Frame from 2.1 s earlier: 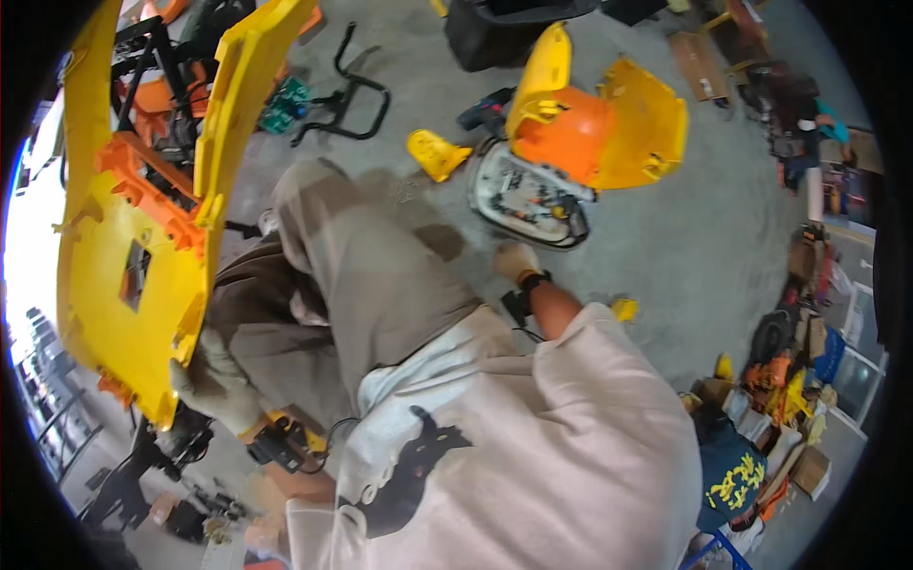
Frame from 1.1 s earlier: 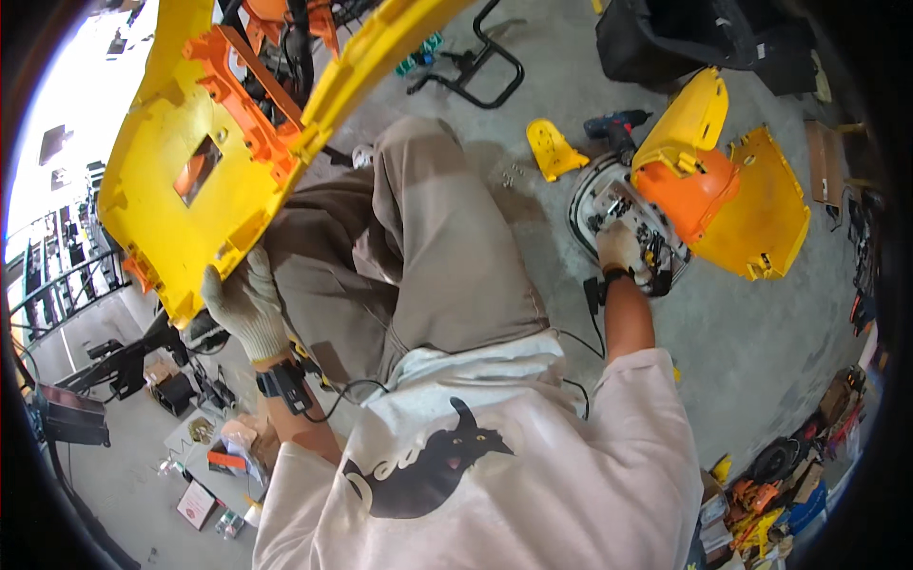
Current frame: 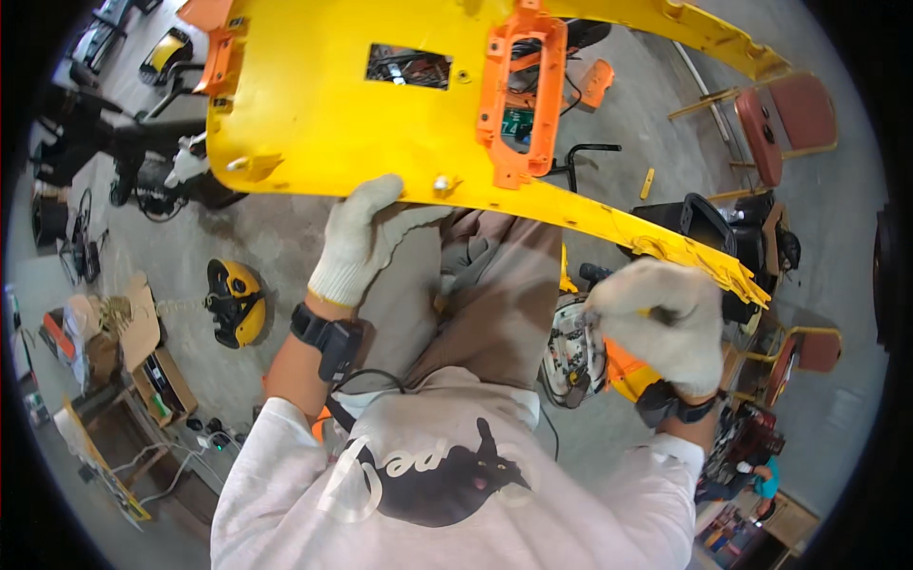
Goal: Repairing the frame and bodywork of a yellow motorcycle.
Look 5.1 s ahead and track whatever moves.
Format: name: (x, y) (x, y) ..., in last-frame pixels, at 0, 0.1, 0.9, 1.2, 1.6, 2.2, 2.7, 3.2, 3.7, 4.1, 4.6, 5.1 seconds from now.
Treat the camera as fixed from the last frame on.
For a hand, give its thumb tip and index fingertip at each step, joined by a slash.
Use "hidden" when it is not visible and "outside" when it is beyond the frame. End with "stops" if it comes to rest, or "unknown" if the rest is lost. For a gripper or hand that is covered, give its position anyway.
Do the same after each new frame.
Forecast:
yellow motorcycle body panel with orange bracket: (456, 88) (451, 95) (435, 100) (429, 99) (433, 105) (433, 109) (428, 100) (424, 87) (438, 32) (443, 32) stops
left hand: (390, 177)/(412, 156) (399, 176)/(422, 154) (424, 186)/(429, 153) (425, 187)/(430, 153) (430, 186)/(434, 154) (436, 188)/(438, 160) (437, 184)/(441, 160) (432, 183)/(437, 149) (422, 193)/(425, 158) (420, 196)/(421, 158) (407, 192)/(413, 157) (407, 192)/(413, 154)
right hand: (608, 320)/(602, 304) (625, 263)/(611, 254) (512, 115)/(512, 109) (509, 117)/(512, 112) (507, 120)/(512, 112) (504, 121)/(516, 115) (513, 126)/(529, 119) (514, 124)/(525, 121) (492, 139)/(506, 134) (491, 141)/(501, 140) (472, 136)/(492, 131) (489, 142)/(488, 136)

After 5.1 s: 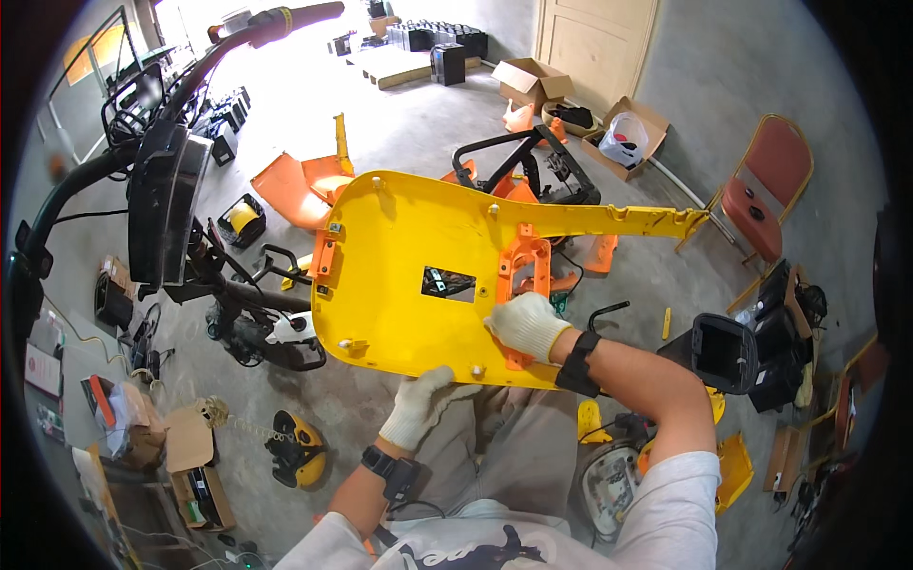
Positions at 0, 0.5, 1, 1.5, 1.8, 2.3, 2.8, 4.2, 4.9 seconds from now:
right hand: (506, 331)/(506, 326) (507, 327)/(509, 326) (501, 330)/(507, 322) (503, 327)/(511, 325) (504, 327)/(513, 323) (508, 329)/(511, 328) (513, 328)/(516, 326) (536, 268)/(541, 262) (522, 263)/(525, 256)

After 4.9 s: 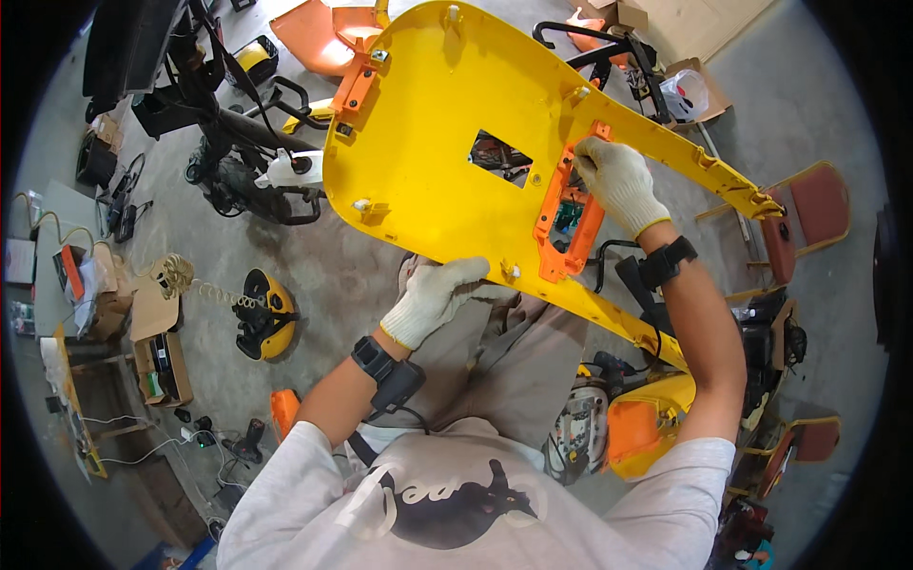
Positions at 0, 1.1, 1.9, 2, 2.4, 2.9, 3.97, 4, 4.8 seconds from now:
right hand: (582, 162)/(585, 156) (574, 164)/(587, 159) (576, 164)/(595, 170) (577, 163)/(591, 168) (570, 156)/(584, 158) (570, 153)/(590, 159) (569, 166)/(587, 166) (567, 164)/(586, 165) (560, 163)/(579, 169)

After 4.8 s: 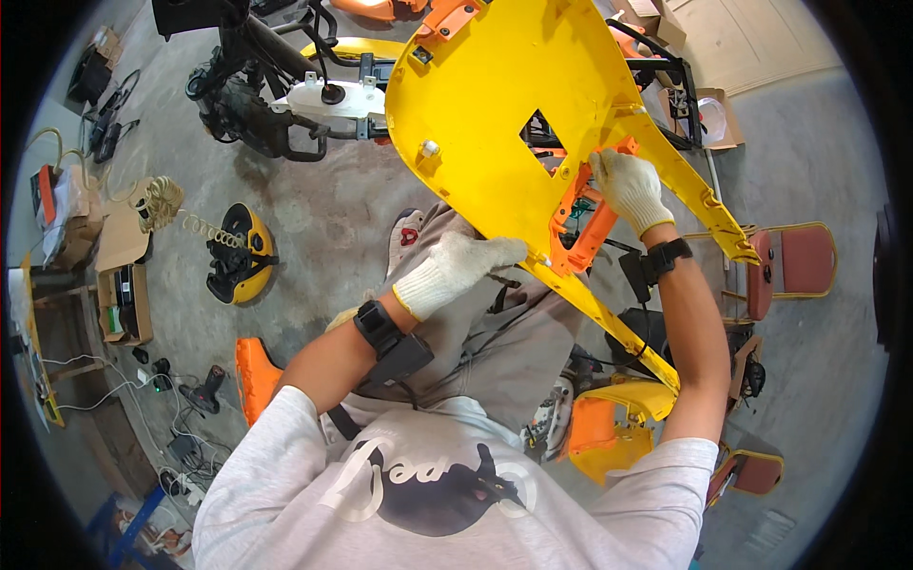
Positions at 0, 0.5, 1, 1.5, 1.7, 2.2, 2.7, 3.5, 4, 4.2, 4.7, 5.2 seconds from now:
yellow motorcycle body panel with orange bracket: (564, 125) (570, 130) (581, 133) (591, 142) (592, 146) (596, 140) (595, 122) (602, 101) (591, 99) (582, 116) stops
left hand: (519, 247)/(524, 226) (511, 252)/(516, 224) (510, 242)/(520, 217) (498, 238)/(511, 218) (493, 234)/(506, 215) (500, 242)/(512, 220) (505, 222)/(508, 201) (517, 192)/(527, 179) (495, 207)/(514, 203) (502, 216)/(518, 204) (501, 204)/(521, 197) (494, 211)/(510, 198)
right hand: (592, 159)/(607, 169) (592, 165)/(603, 170) (600, 160)/(607, 173) (567, 370)/(548, 354) (551, 354)/(542, 359) (594, 325)/(585, 325) (588, 298)/(595, 283) (557, 367)/(548, 370) (493, 412)/(497, 409) (496, 390)/(501, 383) (492, 386)/(492, 383) (508, 391)/(502, 394)

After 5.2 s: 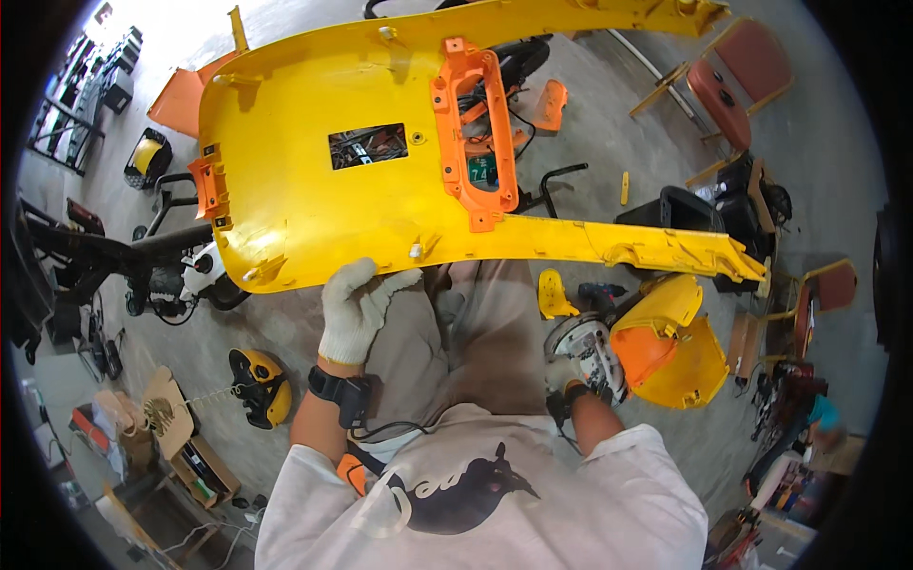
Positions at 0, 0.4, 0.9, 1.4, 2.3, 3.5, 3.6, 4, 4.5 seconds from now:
yellow motorcycle body panel with orange bracket: (388, 114) (395, 112) (413, 114) (427, 115) (427, 122) (422, 117) (430, 113) (437, 112) (426, 110)
left hand: (365, 264)/(378, 238) (357, 261)/(371, 231) (337, 252)/(349, 215) (347, 240)/(354, 203) (332, 238)/(346, 200) (338, 233)/(353, 191) (340, 239)/(354, 194) (347, 239)/(360, 195) (334, 235)/(343, 194)
right hand: (542, 364)/(540, 369) (539, 370)/(536, 374) (530, 388)/(531, 386) (535, 398)/(526, 403) (568, 393)/(572, 398) (566, 383)/(564, 384) (565, 381)/(564, 384) (564, 378)/(566, 385) (575, 384)/(573, 384)

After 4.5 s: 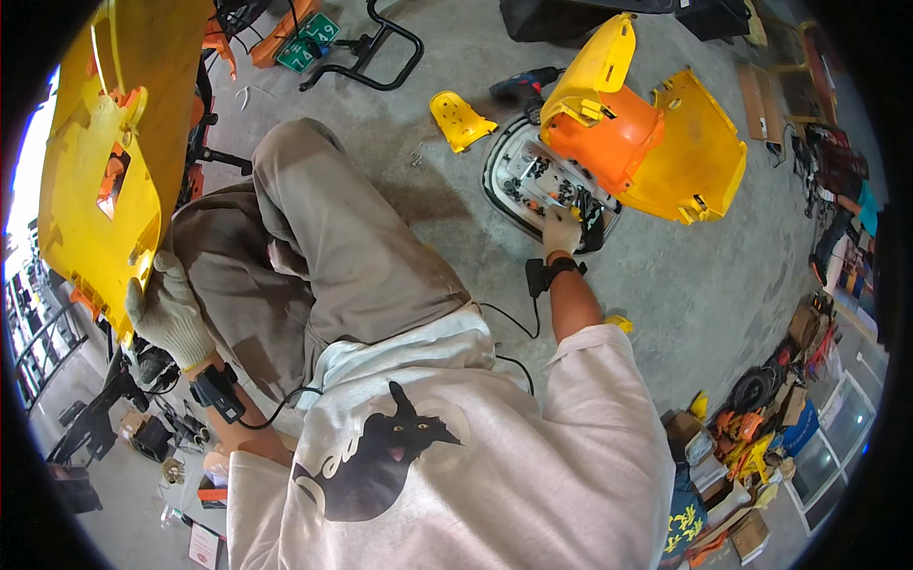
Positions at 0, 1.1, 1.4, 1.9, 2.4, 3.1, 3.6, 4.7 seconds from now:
yellow motorcycle body panel with orange bracket: (120, 135) (107, 143) (110, 142) (132, 168) (132, 179) (90, 198) (89, 205) (97, 181)
left hand: (134, 290)/(128, 249) (133, 288)/(129, 246) (138, 286)/(127, 244) (142, 281)/(132, 244) (145, 279)/(145, 240) (163, 275)/(162, 246) (167, 272)/(165, 243) (181, 269)/(177, 236)
right hand: (551, 208)/(553, 207) (533, 178)/(532, 183) (430, 212)/(426, 212) (419, 230)/(417, 217) (425, 204)/(419, 211) (180, 289)/(165, 266) (209, 152)/(222, 132) (218, 157)/(224, 132)

